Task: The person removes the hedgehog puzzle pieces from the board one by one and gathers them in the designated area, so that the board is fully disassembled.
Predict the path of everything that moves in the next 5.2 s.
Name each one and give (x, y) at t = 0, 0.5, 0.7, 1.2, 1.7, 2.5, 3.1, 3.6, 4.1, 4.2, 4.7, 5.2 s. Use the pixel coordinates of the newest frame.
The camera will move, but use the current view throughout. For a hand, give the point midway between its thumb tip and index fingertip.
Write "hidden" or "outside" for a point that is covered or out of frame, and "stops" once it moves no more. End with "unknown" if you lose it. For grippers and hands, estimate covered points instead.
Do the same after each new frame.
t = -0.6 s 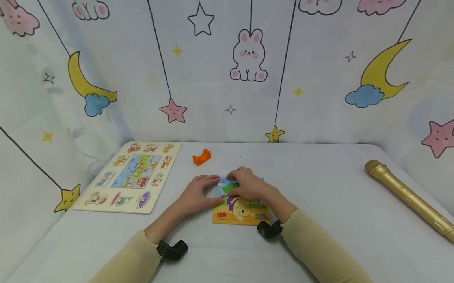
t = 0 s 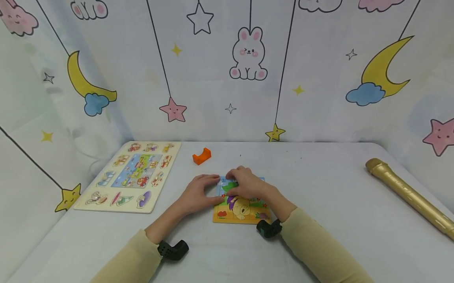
blue sky and green leaf corner puzzle piece: (226, 185) (226, 183) (227, 182) (227, 183) (240, 175) (280, 179) stops
right hand: (227, 186) (226, 185) (226, 184) (226, 180) (241, 172) (280, 175) (279, 178) (279, 178) (277, 171) (274, 171) (253, 169) (244, 182)

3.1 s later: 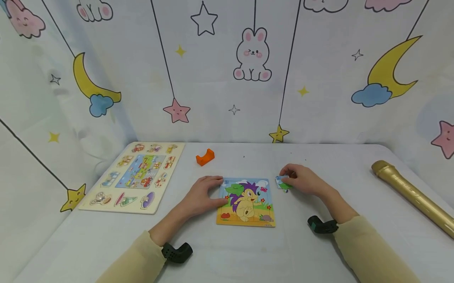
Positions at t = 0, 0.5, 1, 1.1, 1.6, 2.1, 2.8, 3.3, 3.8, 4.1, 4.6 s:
purple spikes and leaf edge puzzle piece: (244, 187) (244, 187) (244, 187) (244, 187) (244, 187) (244, 187) (244, 186) (245, 185) (245, 185) (244, 184) (253, 177)
right hand: (283, 180) (283, 180) (281, 173) (278, 172) (256, 171) (247, 183) (246, 190) (246, 187) (246, 183) (248, 180) (257, 173)

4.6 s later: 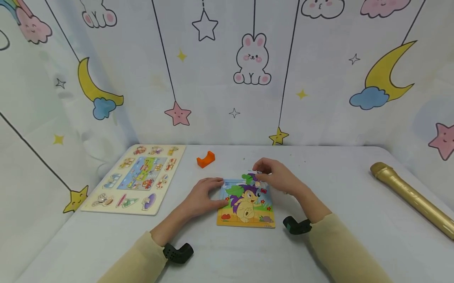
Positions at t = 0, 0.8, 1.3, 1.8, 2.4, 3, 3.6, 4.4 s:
purple spikes and leaf edge puzzle piece: (253, 178) (294, 180) (302, 185) stops
right hand: (257, 174) (298, 176) (306, 179) (305, 182) (303, 183) (296, 174) (264, 179) (258, 192)

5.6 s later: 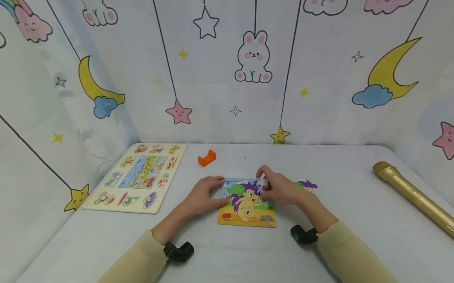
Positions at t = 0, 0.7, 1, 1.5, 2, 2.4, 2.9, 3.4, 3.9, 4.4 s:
cloud and pink butterfly corner puzzle piece: (262, 186) (270, 175) (286, 173) (316, 179) (326, 185) stops
right hand: (259, 188) (270, 175) (285, 172) (314, 177) (325, 181) (324, 183) (325, 185) (324, 178) (302, 175) (256, 181)

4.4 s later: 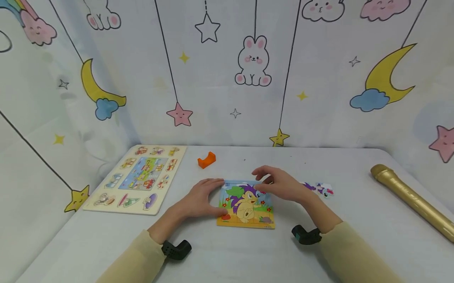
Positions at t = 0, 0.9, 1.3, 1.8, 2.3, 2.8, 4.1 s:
red flower and purple spikes puzzle piece: (230, 202) (230, 202) (231, 200) (230, 201) (231, 199) (237, 192) (288, 202)
right hand: (255, 182) (235, 202) (235, 201) (234, 197) (236, 194) (243, 187) (293, 198)

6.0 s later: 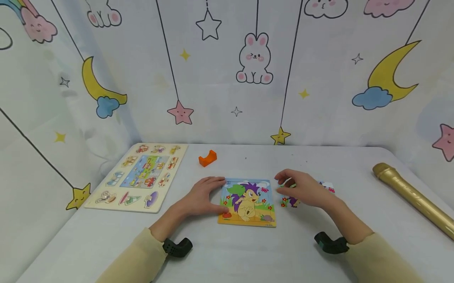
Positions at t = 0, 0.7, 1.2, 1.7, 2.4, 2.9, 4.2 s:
yellow hedgehog body puzzle piece: (248, 201) (248, 201) (247, 201) (247, 200) (248, 198) (255, 194) (311, 202)
right hand: (277, 187) (250, 198) (248, 198) (248, 197) (246, 191) (255, 185) (310, 194)

